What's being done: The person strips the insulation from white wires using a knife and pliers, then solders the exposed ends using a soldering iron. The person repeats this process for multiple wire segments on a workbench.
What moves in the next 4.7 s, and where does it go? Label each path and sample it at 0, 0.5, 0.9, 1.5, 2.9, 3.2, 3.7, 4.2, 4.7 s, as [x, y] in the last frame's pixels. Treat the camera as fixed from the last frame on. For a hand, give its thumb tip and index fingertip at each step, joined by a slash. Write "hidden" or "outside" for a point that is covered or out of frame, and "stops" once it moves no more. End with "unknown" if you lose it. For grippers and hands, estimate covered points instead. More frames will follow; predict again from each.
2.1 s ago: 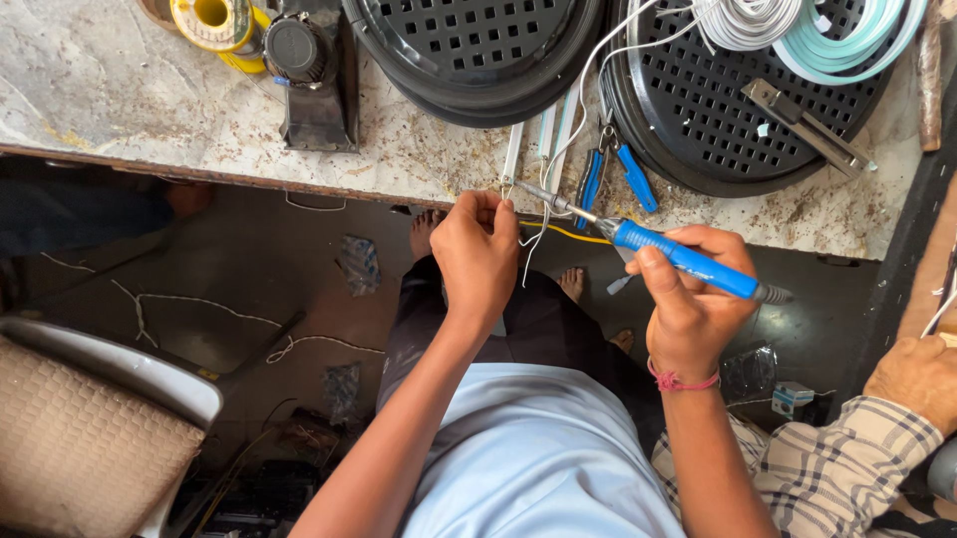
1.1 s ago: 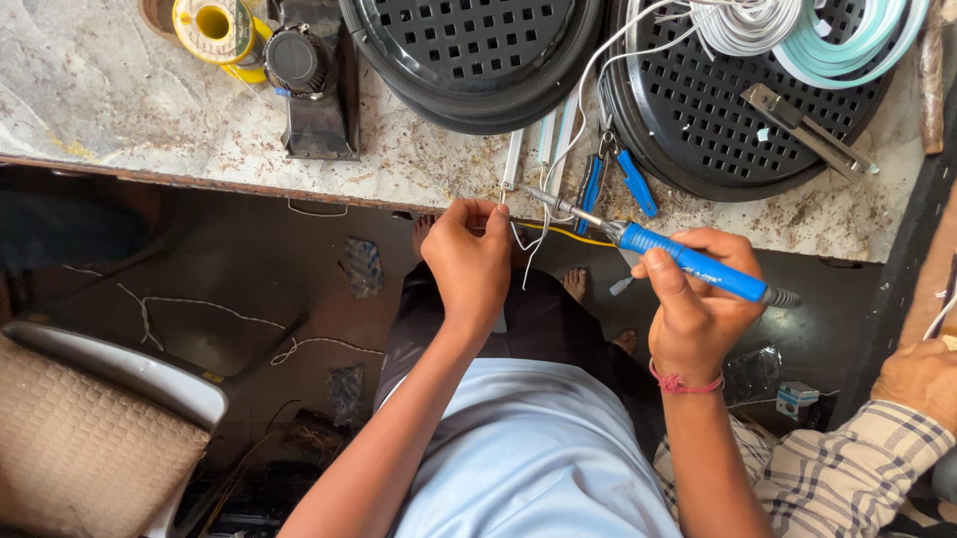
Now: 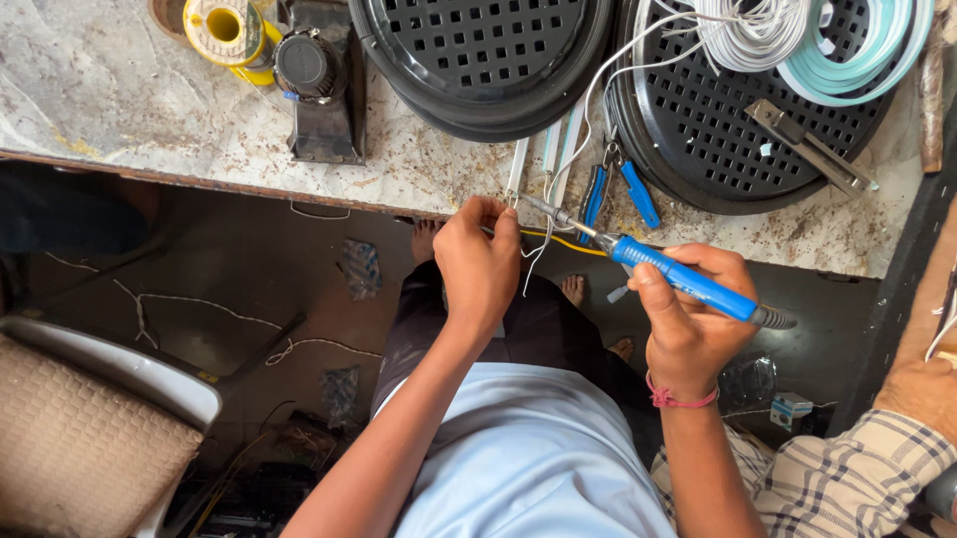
blue soldering iron: [658, 266] [660, 264] [646, 261] [650, 260] [669, 259] [672, 259] [677, 255] [666, 257] [662, 256]
short white wire: [525, 251] [450, 310] [447, 306] [447, 305] [442, 310] [516, 245] [428, 273] [430, 284] [429, 270]
right hand: [649, 267]/[675, 254] [646, 264]/[676, 250] [629, 263]/[658, 248] [631, 259]/[662, 246] [657, 259]/[687, 247] [660, 256]/[688, 245] [662, 254]/[693, 243] [652, 253]/[682, 242] [650, 254]/[678, 243]

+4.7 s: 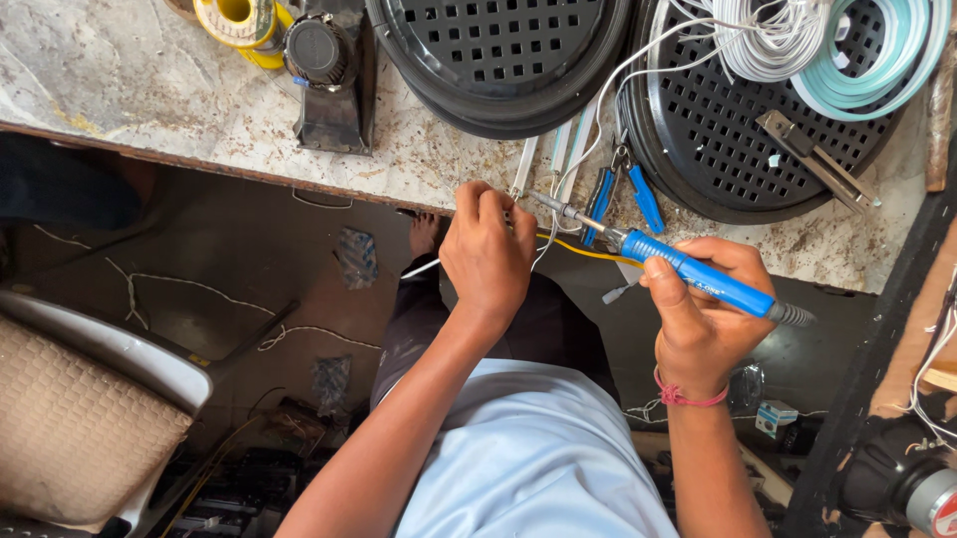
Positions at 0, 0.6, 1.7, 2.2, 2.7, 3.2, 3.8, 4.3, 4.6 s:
blue soldering iron: [671, 263] [638, 255] [644, 262] [615, 259] [602, 259] [596, 263] [589, 262] [664, 280] [708, 289]
right hand: [660, 261]/[687, 251] [635, 256]/[665, 242] [647, 258]/[681, 253] [622, 250]/[656, 242] [617, 245]/[646, 241] [617, 242]/[647, 236] [610, 222]/[640, 227] [678, 232]/[707, 253] [712, 242]/[743, 258]

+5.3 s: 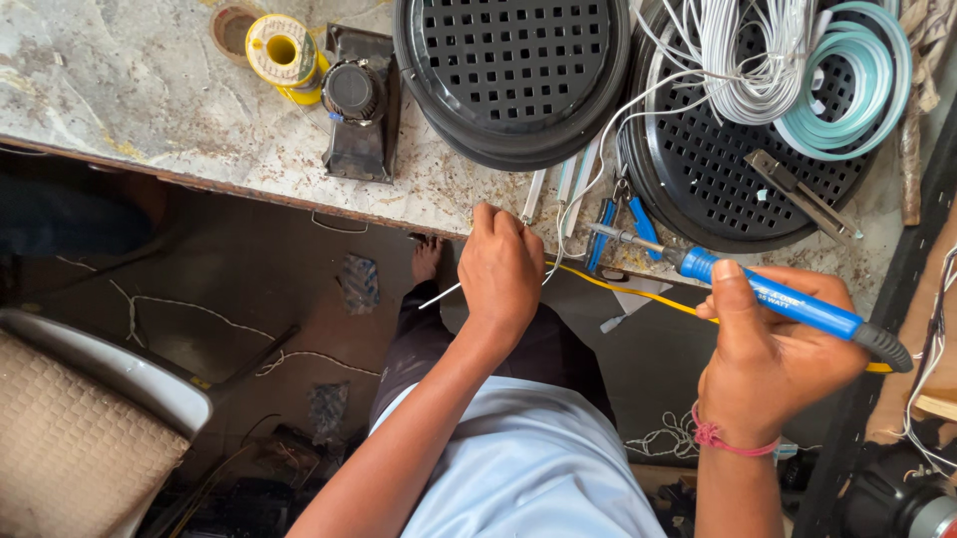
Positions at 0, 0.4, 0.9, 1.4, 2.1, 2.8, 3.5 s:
blue soldering iron: [743, 284] [769, 322] [639, 411] [373, 290] [419, 274] stops
short white wire: [453, 288] [452, 291] [490, 282] [490, 282] [490, 282] [542, 258] [537, 258]
metal utility knife: [801, 196] [801, 196] [801, 196] [801, 196] [801, 196] [732, 263] [579, 274]
left hand: [526, 228]/[514, 235] [526, 229]/[517, 236] [455, 292]/[461, 269] [326, 385]/[327, 385] [374, 341]/[374, 341] [557, 194]/[550, 192] [559, 199]/[552, 192]
right hand: [728, 265]/[751, 281] [745, 278]/[768, 294] [707, 356]/[672, 344] [436, 255]/[427, 248] [576, 289]/[560, 288] [707, 291]/[727, 257] [566, 295]/[576, 245]

